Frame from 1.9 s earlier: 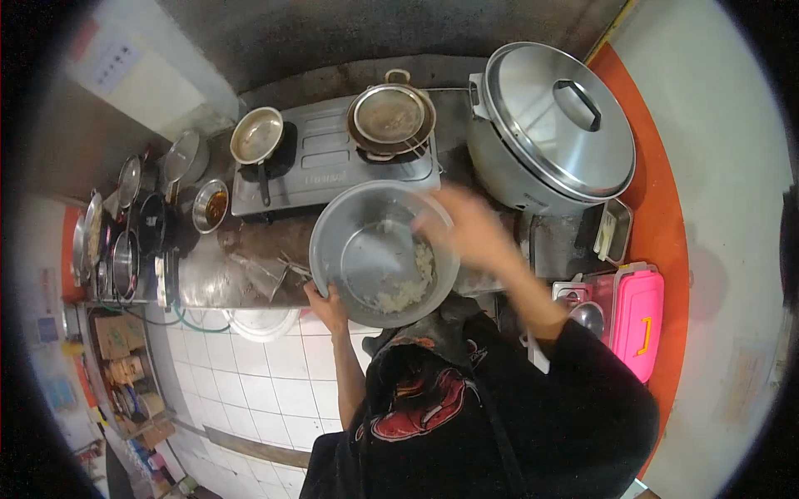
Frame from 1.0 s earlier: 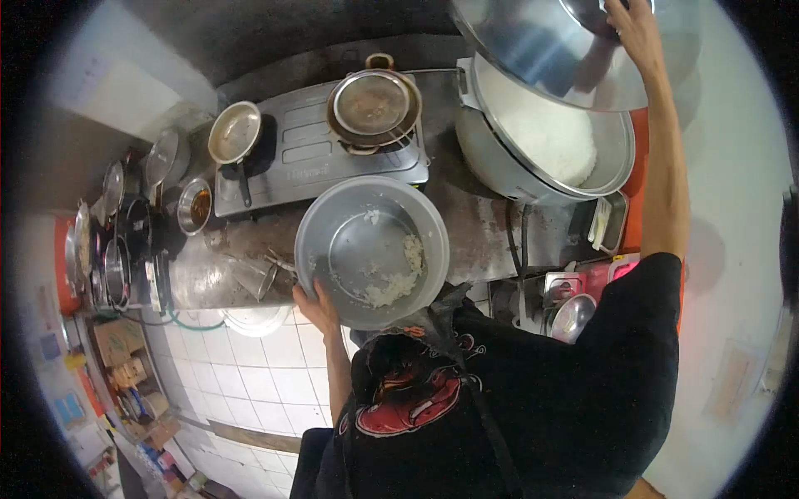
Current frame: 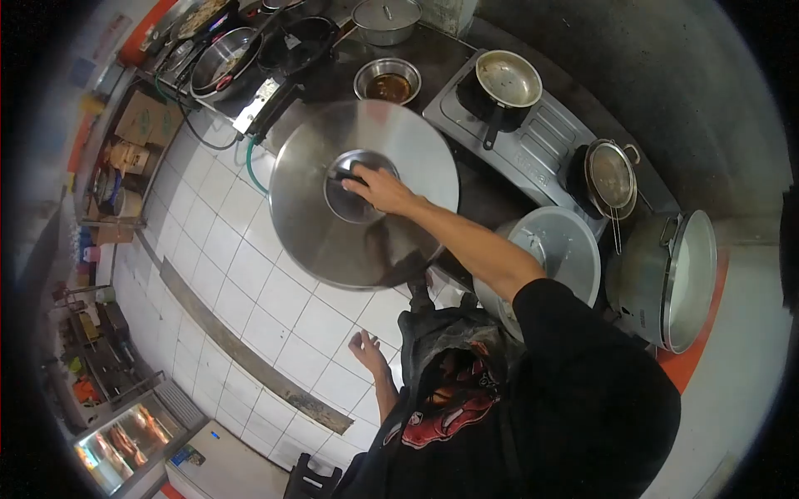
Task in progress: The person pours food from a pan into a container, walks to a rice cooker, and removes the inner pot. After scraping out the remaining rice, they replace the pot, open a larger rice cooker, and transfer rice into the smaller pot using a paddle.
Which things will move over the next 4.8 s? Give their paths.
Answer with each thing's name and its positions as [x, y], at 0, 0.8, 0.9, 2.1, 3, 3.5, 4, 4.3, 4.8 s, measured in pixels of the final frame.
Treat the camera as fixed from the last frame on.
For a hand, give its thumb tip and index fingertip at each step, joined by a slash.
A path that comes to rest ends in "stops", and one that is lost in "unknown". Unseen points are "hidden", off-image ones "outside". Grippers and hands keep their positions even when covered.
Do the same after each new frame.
large steel rice cooker lid: [363, 193] [368, 182] [353, 167] [604, 454] [601, 449] [634, 424] stops
gray plastic basin: [544, 259] [544, 259] [544, 259] [540, 270] [558, 290] [574, 303] [576, 306] [583, 309] [583, 309]
white slotted rice paddle: [635, 363] [635, 363] [635, 363] [635, 363] [635, 363] [641, 359] [657, 369] [688, 387] [705, 356]
left hand: [362, 330]/[360, 331] [346, 280]/[340, 283] [345, 280]/[341, 283] [509, 281]/[491, 261] [525, 324]/[521, 299] [557, 343]/[546, 319] [573, 308]/[554, 298] [587, 319]/[592, 305] [560, 337]/[562, 333]
right hand: [347, 184]/[356, 180] [347, 176]/[360, 175] [334, 159]/[346, 160] [619, 463]/[610, 461] [618, 459]/[613, 468] [636, 361]/[642, 366] [657, 372]/[654, 371] [685, 395]/[681, 389] [703, 370]/[698, 366]

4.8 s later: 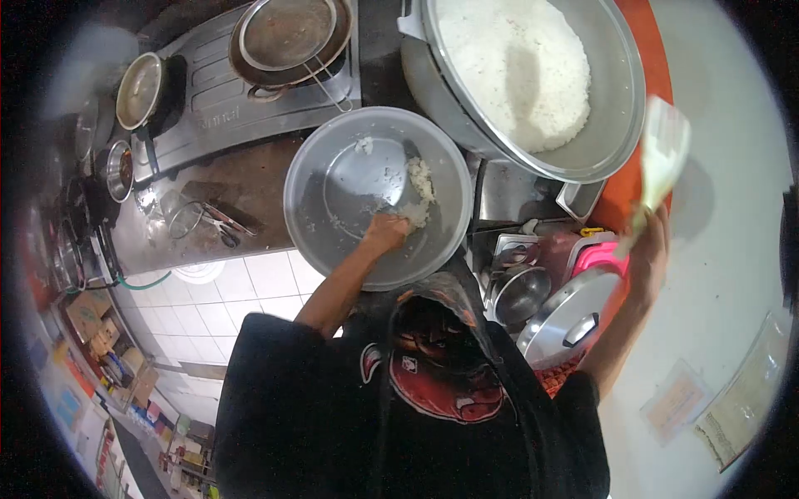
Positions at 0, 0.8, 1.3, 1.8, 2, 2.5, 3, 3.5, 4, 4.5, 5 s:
white slotted rice paddle: [658, 168] [556, 39] [540, 70] [580, 108] [633, 119] [430, 199] [599, 32] [541, 15] [524, 86] [609, 82] [420, 203]
left hand: [399, 231]/[405, 222] [293, 197]/[281, 199] [295, 191]/[274, 192] [290, 194]/[274, 193] [286, 195]/[276, 193] [272, 201]/[283, 202] [280, 194]/[282, 192] [281, 192]/[280, 191] [279, 195]/[285, 197] stops
right hand: [658, 207]/[646, 197] [566, 45]/[576, 48] [548, 76]/[557, 77] [602, 104]/[600, 108] [652, 141]/[643, 133] [478, 222]/[470, 205] [613, 46]/[618, 49] [554, 14]/[560, 10] [537, 89]/[544, 86] [625, 92]/[616, 89] [488, 203]/[470, 189]

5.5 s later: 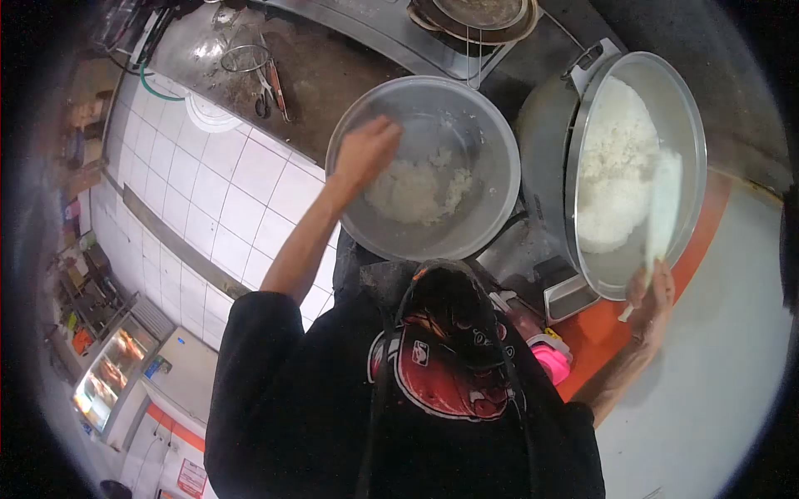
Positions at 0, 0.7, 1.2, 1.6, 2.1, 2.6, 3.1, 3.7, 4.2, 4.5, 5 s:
white slotted rice paddle: [662, 218] [675, 232] [661, 212] [663, 200] [611, 193] [620, 221] [644, 261] [589, 219] [666, 170] [651, 162] [609, 199]
left hand: [391, 141]/[391, 131] [396, 133]/[395, 133] [400, 140]/[398, 132] [300, 112]/[298, 116] [303, 137]/[301, 141] [309, 127]/[299, 130] [320, 127]/[313, 126] [319, 126]/[311, 124] [324, 123]/[320, 124] stops
right hand: [652, 265]/[642, 252] [669, 267]/[662, 257] [666, 238]/[668, 234] [673, 208]/[677, 212] [620, 199]/[622, 202] [631, 232]/[627, 227] [638, 294]/[644, 278] [606, 254]/[590, 247] [677, 186]/[680, 195] [659, 165]/[663, 173] [614, 206]/[620, 206]

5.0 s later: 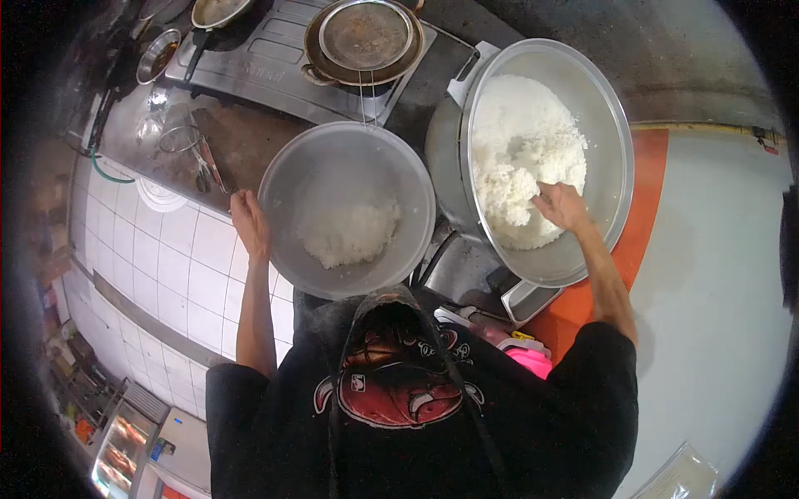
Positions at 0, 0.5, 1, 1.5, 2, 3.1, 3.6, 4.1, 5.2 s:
white slotted rice paddle: [529, 192] [602, 222] [369, 235] [397, 243] [478, 249] [533, 163] [544, 207] [563, 254] [572, 155]
right hand: [536, 198]/[543, 195] [609, 232]/[602, 234] [417, 275]/[402, 242] [423, 276]/[426, 265] [522, 287]/[507, 280] [544, 163]/[552, 168] [554, 211]/[555, 220] [578, 284]/[573, 267] [596, 185]/[593, 187]

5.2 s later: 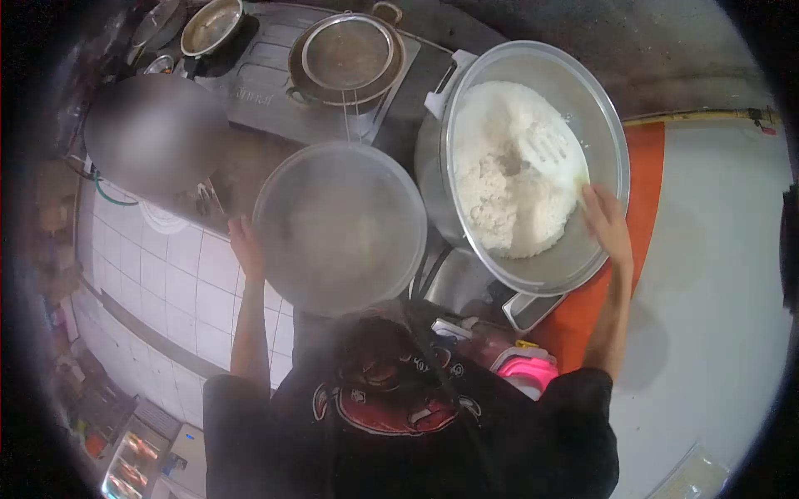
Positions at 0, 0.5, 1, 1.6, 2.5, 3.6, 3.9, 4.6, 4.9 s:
white slotted rice paddle: [559, 158] [547, 113] [512, 143] [534, 211] [362, 243] [550, 198] [529, 210] [553, 263] [359, 240]
right hand: [586, 188]/[584, 190] [552, 108]/[562, 114] [521, 139]/[526, 142] [549, 206]/[546, 222] [392, 278]/[390, 277] [561, 194]/[571, 201] [537, 211]/[540, 215] [566, 297]/[558, 291] [393, 281]/[392, 264]

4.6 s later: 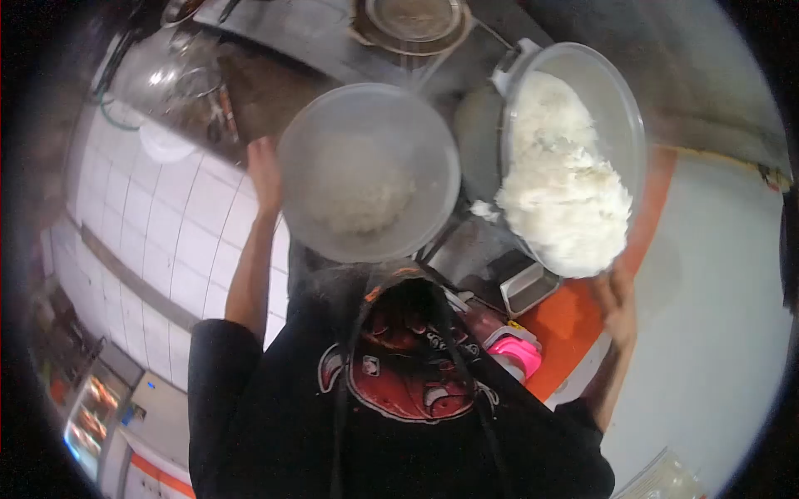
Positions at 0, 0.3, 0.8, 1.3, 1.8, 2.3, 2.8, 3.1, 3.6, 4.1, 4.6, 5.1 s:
white slotted rice paddle: [584, 237] [398, 182] [392, 156] [396, 185] [412, 207] [572, 196] [601, 181] [601, 175] [542, 178] [579, 219] [412, 189] [537, 197]
right hand: [593, 270]/[584, 264] [427, 229]/[427, 213] [406, 178]/[412, 171] [423, 230]/[422, 209] [435, 244]/[439, 229] [587, 236]/[572, 225] [610, 188]/[613, 196] [608, 175]/[615, 187] [549, 185]/[555, 194] [591, 236]/[583, 237] [444, 235]/[442, 213] [547, 232]/[532, 230]

